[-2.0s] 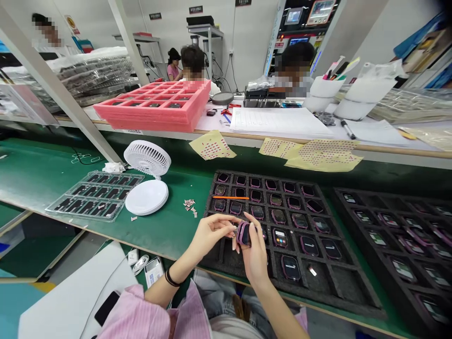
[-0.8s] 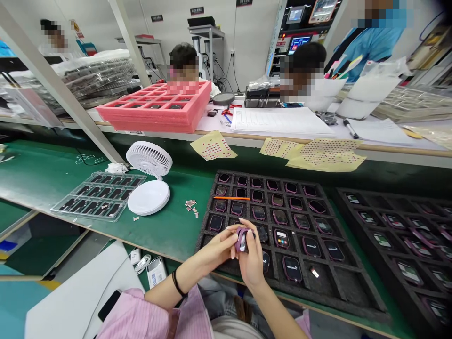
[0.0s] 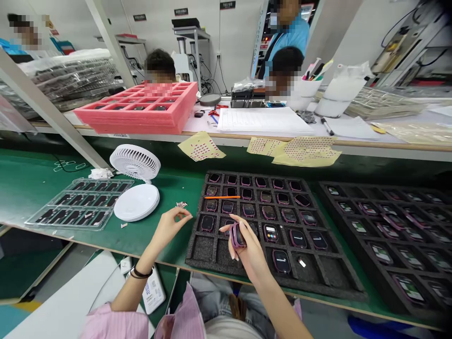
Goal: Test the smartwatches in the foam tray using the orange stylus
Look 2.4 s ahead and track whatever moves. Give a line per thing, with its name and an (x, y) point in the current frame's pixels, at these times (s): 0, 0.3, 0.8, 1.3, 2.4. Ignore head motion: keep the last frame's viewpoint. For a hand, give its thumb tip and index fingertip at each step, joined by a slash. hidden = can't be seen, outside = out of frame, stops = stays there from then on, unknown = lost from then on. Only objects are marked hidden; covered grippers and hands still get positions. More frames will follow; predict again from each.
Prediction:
purple smartwatch: (236, 236) (232, 246) (235, 252) (227, 273) (239, 245)
purple smartwatch: (241, 235) (237, 243) (239, 249) (230, 266) (247, 244)
left hand: (193, 217)/(192, 218) (228, 247)/(231, 250) (227, 248)/(236, 258) (226, 274)/(221, 259) (237, 252)/(251, 228)
right hand: (239, 222)/(230, 217) (233, 227)/(219, 226) (232, 231)/(218, 228) (221, 251)/(214, 254) (244, 249)/(233, 230)

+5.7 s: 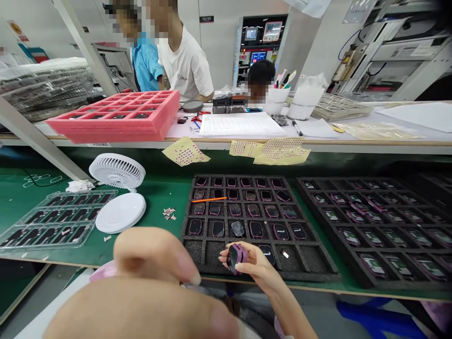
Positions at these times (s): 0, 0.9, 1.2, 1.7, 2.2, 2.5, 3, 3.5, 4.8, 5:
purple smartwatch: (232, 258) (232, 254) (227, 257) (191, 252) stops
purple smartwatch: (239, 254) (240, 252) (235, 255) (222, 248) (220, 250) (219, 251) stops
right hand: (236, 268)/(229, 249) (235, 261)/(229, 244) (228, 264)/(221, 248) (217, 242)/(211, 236) (260, 259)/(256, 246) (271, 275)/(266, 263) (292, 239)/(293, 228) (309, 251)/(304, 247) (290, 246)/(287, 248) (279, 240)/(276, 241)

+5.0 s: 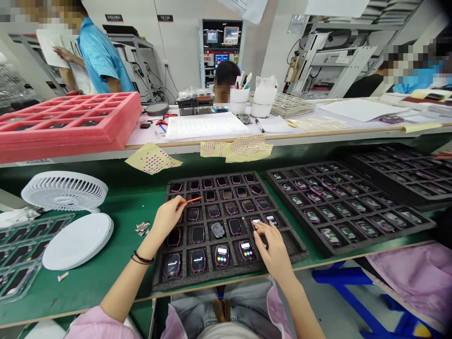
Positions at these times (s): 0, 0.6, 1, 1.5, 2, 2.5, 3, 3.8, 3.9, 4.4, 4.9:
orange stylus: (189, 202) (150, 241) (166, 242) (178, 238) (176, 240) (166, 229) (121, 235) (144, 236) (158, 235) (192, 239) (191, 237)
purple smartwatch: (174, 236) (172, 240) (169, 230) (181, 231) (179, 232) (176, 230) (175, 214) (169, 240) stops
purple smartwatch: (198, 234) (198, 234) (198, 234) (198, 234) (198, 234) (198, 234) (198, 234) (191, 236) stops
left hand: (185, 204)/(185, 205) (146, 247)/(152, 246) (161, 245)/(169, 251) (175, 241)/(183, 250) (173, 242)/(179, 251) (164, 233)/(171, 244) (134, 229)/(131, 245) (146, 236)/(150, 235) (157, 239)/(163, 241) (189, 242)/(194, 256) (188, 239)/(194, 254)
right hand: (255, 236)/(253, 237) (170, 244)/(177, 239) (166, 223)/(168, 222) (176, 219)/(181, 223) (174, 221)/(180, 225) (174, 218)/(180, 227) (174, 212)/(176, 209) (190, 240)/(194, 238) (187, 237)/(187, 233) (191, 221)/(195, 224) (189, 221)/(197, 231)

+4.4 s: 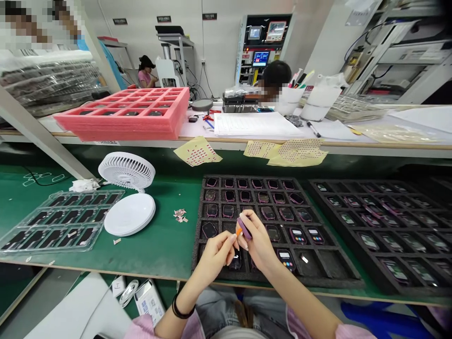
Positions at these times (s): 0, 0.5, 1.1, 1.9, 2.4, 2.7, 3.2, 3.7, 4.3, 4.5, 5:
orange stylus: (238, 233) (237, 231) (184, 220) (233, 222) (250, 231) (252, 234) (231, 229) (177, 215) (251, 232) (255, 232) (257, 236)
purple smartwatch: (244, 228) (242, 229) (234, 224) (235, 229) stops
purple smartwatch: hidden hidden hidden (259, 224) (258, 229) (259, 232) (247, 231) (253, 231) stops
purple smartwatch: (273, 234) (273, 234) (273, 234) (273, 234) (273, 234) (273, 234) (273, 234) (272, 229) (263, 228) (261, 232) (262, 233)
left hand: (236, 235)/(237, 250) (236, 232)/(237, 247) (190, 217)/(187, 226) (231, 225)/(235, 228) (250, 234)/(250, 249) (255, 236)/(251, 253) (242, 226)/(235, 238) (183, 215)/(180, 224) (249, 234)/(251, 245) (254, 233)/(253, 250) (259, 237)/(254, 255)
right hand: (241, 216)/(241, 219) (236, 215)/(241, 226) (232, 225)/(230, 221) (254, 222)/(254, 214) (254, 215)/(254, 221) (254, 218)/(253, 227) (250, 220)/(247, 222) (265, 222)/(268, 223) (265, 221)/(261, 219) (260, 219)/(258, 223) (259, 220)/(258, 229)

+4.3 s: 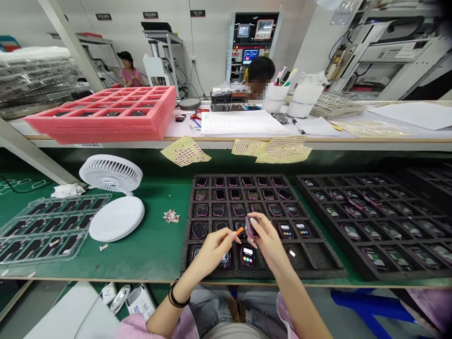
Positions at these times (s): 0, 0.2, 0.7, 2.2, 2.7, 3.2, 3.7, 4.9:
orange stylus: (238, 232) (241, 232) (243, 235) (199, 264) (193, 266) (192, 244) (250, 240) (194, 225)
purple smartwatch: (251, 227) (248, 231) (248, 232) (261, 229) stops
purple smartwatch: (285, 230) (285, 230) (285, 230) (285, 230) (284, 232) (285, 230) (256, 236) (286, 219)
left hand: (235, 233)/(239, 245) (240, 233)/(240, 250) (244, 237)/(241, 254) (196, 268)/(203, 264) (187, 271)/(197, 266) (189, 248)/(199, 250) (249, 242)/(250, 259) (206, 223)/(202, 235)
right hand: (251, 220)/(248, 217) (245, 218)/(244, 222) (244, 219)/(245, 228) (224, 272)/(217, 256) (280, 229)/(285, 227) (275, 224)/(280, 223) (252, 224)/(251, 229) (273, 213)/(277, 214)

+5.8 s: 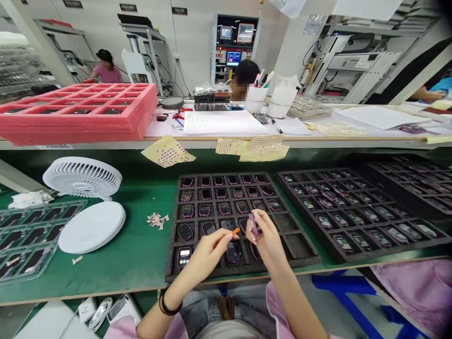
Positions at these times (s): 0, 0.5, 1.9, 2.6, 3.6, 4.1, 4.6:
orange stylus: (234, 232) (238, 233) (156, 222) (207, 235) (245, 246) (229, 242) (159, 223)
purple smartwatch: (254, 224) (243, 229) (284, 219) stops
purple smartwatch: (257, 251) (257, 251) (257, 251) (255, 252) (250, 244) (242, 240) (253, 245)
left hand: (230, 235)/(236, 241) (234, 237)/(236, 253) (161, 223)/(158, 226) (207, 238)/(208, 243) (246, 248)/(244, 266) (242, 244)/(235, 251) (163, 223)/(158, 226)
right hand: (254, 215)/(254, 215) (240, 216)/(242, 227) (280, 214)/(280, 216) (251, 250)/(258, 254) (246, 231)/(245, 234) (245, 230)/(244, 232) (247, 241)/(247, 242)

